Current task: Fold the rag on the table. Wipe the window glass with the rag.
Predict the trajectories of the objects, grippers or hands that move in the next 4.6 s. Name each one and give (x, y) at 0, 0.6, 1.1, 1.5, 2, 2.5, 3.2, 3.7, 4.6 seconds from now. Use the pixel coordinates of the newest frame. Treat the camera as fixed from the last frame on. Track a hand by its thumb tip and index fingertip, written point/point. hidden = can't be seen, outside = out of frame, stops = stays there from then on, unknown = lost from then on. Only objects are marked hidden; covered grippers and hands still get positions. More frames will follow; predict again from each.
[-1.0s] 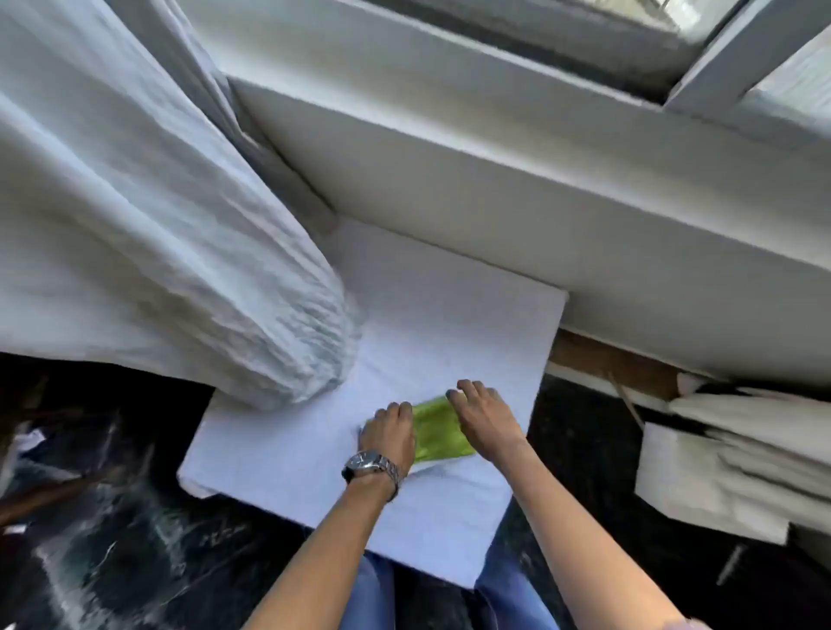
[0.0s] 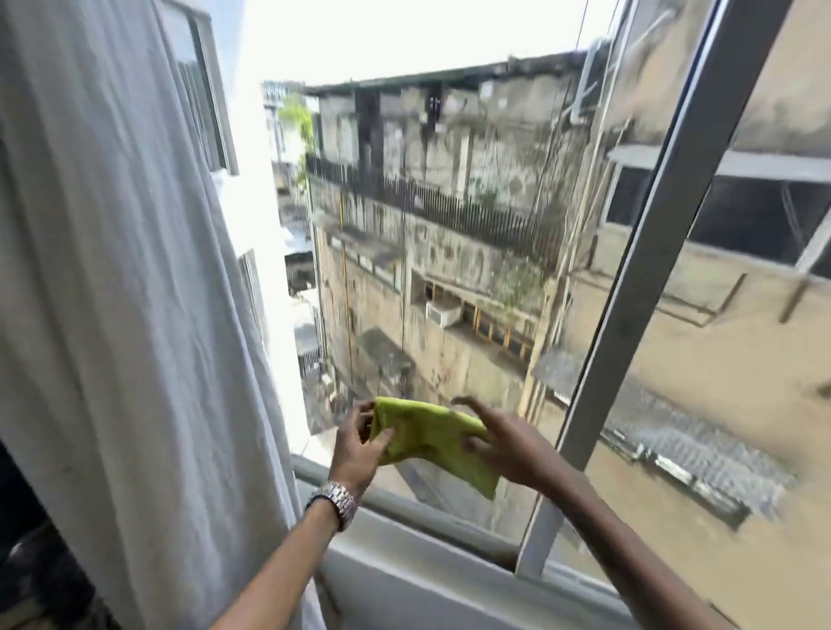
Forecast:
green rag: (436, 440) (553, 138) (571, 140) (551, 22) (567, 74) (446, 57) outside (428, 147) (428, 123)
left hand: (392, 435)/(382, 411) (453, 143)/(439, 139) (350, 55)/outside (334, 59)/(314, 0) (336, 63)/(317, 1) (321, 74)/(311, 17) (312, 95)/(301, 46) (309, 95)/(300, 48) (309, 97)/(303, 54)
right hand: (462, 442)/(453, 404) (497, 140)/(521, 129) (515, 77)/(600, 99) (447, 15)/outside (472, 137)/(539, 58) (357, 111)/(410, 48) (359, 9)/outside (362, 189)/(388, 137) (350, 147)/(391, 109)

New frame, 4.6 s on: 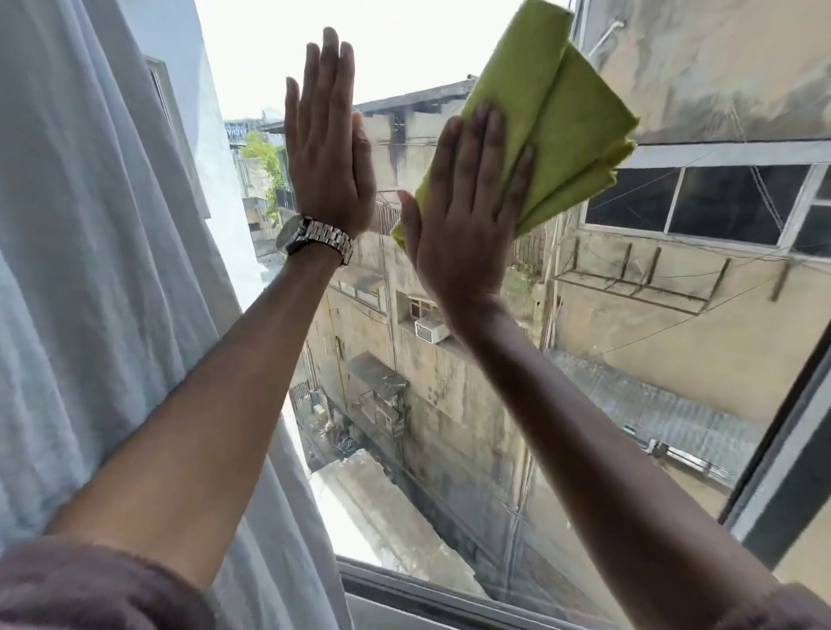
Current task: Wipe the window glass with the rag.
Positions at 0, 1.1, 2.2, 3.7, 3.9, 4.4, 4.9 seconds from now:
green rag: (526, 136) (693, 161) (646, 119) (609, 144) (765, 48) (570, 179) outside
left hand: (346, 117)/(334, 56) (376, 136)/(346, 69) (375, 137)/(345, 74) (371, 141)/(344, 78) (373, 133)/(345, 72) (366, 140)/(343, 73) (369, 145)/(344, 81)
right hand: (408, 181)/(470, 122) (550, 260)/(619, 161) (473, 216)/(557, 116) (462, 232)/(528, 143) (569, 155)/(698, 35) (448, 267)/(489, 182) outside

